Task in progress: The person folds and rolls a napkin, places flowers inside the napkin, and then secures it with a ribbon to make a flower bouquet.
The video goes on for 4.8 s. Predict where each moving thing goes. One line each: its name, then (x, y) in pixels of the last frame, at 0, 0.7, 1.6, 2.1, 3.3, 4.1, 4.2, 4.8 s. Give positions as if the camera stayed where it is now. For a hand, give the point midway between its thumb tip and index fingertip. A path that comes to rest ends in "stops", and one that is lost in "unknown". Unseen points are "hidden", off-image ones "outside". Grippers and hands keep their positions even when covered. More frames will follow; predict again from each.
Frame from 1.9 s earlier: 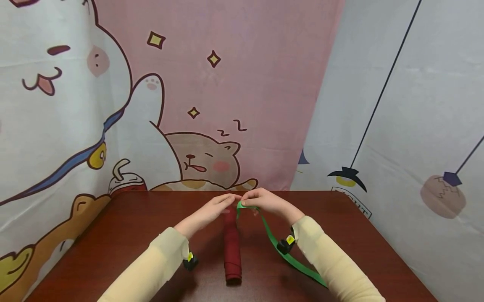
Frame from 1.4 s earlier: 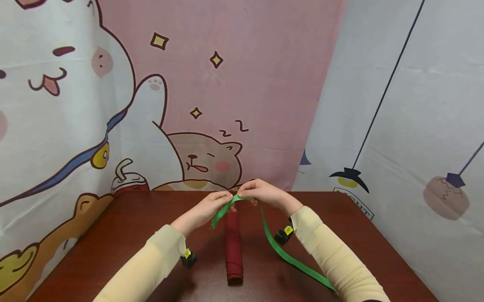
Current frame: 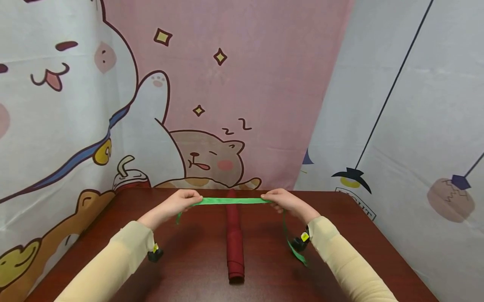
green satin ribbon: (239, 200) (235, 202) (235, 199) (233, 194) (230, 185) (228, 186) stops
left hand: (205, 203) (193, 201) (185, 198) (182, 191) (181, 180) (188, 182) (188, 183) (190, 188)
right hand: (273, 201) (285, 202) (286, 199) (286, 196) (281, 185) (271, 190) stops

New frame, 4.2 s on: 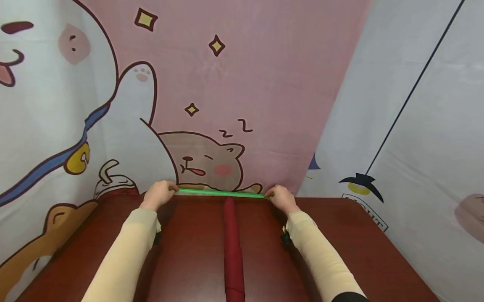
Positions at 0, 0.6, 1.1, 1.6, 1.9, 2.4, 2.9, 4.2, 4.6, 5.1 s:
green satin ribbon: (225, 194) (226, 196) (226, 198) (227, 195) (226, 197) (226, 199) (225, 201) (226, 207) (226, 209) (226, 213)
left hand: (181, 190) (182, 196) (183, 197) (185, 194) (185, 197) (185, 198) (184, 202) (186, 207) (186, 209) (184, 214)
right hand: (273, 198) (270, 199) (268, 199) (270, 199) (270, 200) (269, 201) (271, 204) (275, 209) (277, 211) (279, 215)

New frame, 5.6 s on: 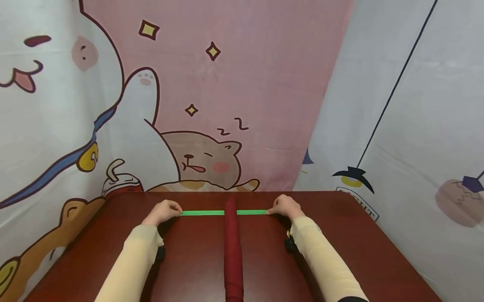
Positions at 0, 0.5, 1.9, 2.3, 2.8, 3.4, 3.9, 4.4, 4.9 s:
green satin ribbon: (225, 213) (225, 220) (225, 227) stops
left hand: (185, 214) (183, 221) (181, 229) (182, 224) (181, 225) (180, 227) (179, 230) (181, 230) (188, 231)
right hand: (277, 213) (280, 221) (284, 227) (285, 219) (284, 220) (286, 224) (288, 227) (286, 224) (278, 226)

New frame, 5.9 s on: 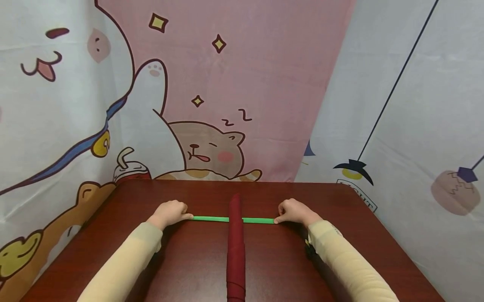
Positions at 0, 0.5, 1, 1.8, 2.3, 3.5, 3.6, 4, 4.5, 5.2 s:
green satin ribbon: (229, 220) (229, 224) (229, 230) (229, 232) (228, 233) (228, 232) (228, 232) (234, 229) (236, 225) (238, 227)
left hand: (191, 219) (191, 223) (190, 229) (169, 230) (179, 205) (232, 211) (233, 211) (238, 208) (236, 203) (237, 213)
right hand: (285, 221) (286, 226) (291, 228) (306, 227) (295, 210) (245, 219) (243, 221) (234, 224) (234, 219) (238, 215)

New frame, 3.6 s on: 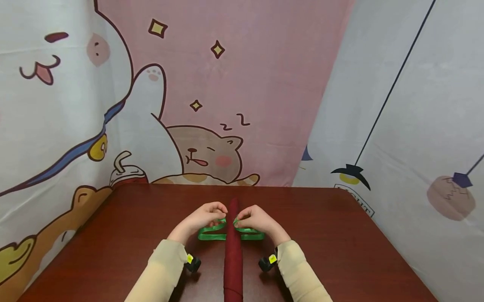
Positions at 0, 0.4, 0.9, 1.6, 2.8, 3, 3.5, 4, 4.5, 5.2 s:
green satin ribbon: (225, 237) (232, 233) (233, 230) (236, 232) (232, 234) (232, 236) (232, 237) (232, 237) (233, 237) (234, 234)
left hand: (231, 215) (235, 212) (233, 207) (235, 218) (194, 208) (188, 215) (183, 232) (180, 234) (224, 227) (228, 236)
right hand: (240, 225) (232, 229) (232, 223) (236, 219) (275, 218) (281, 226) (283, 234) (287, 236) (258, 220) (244, 221)

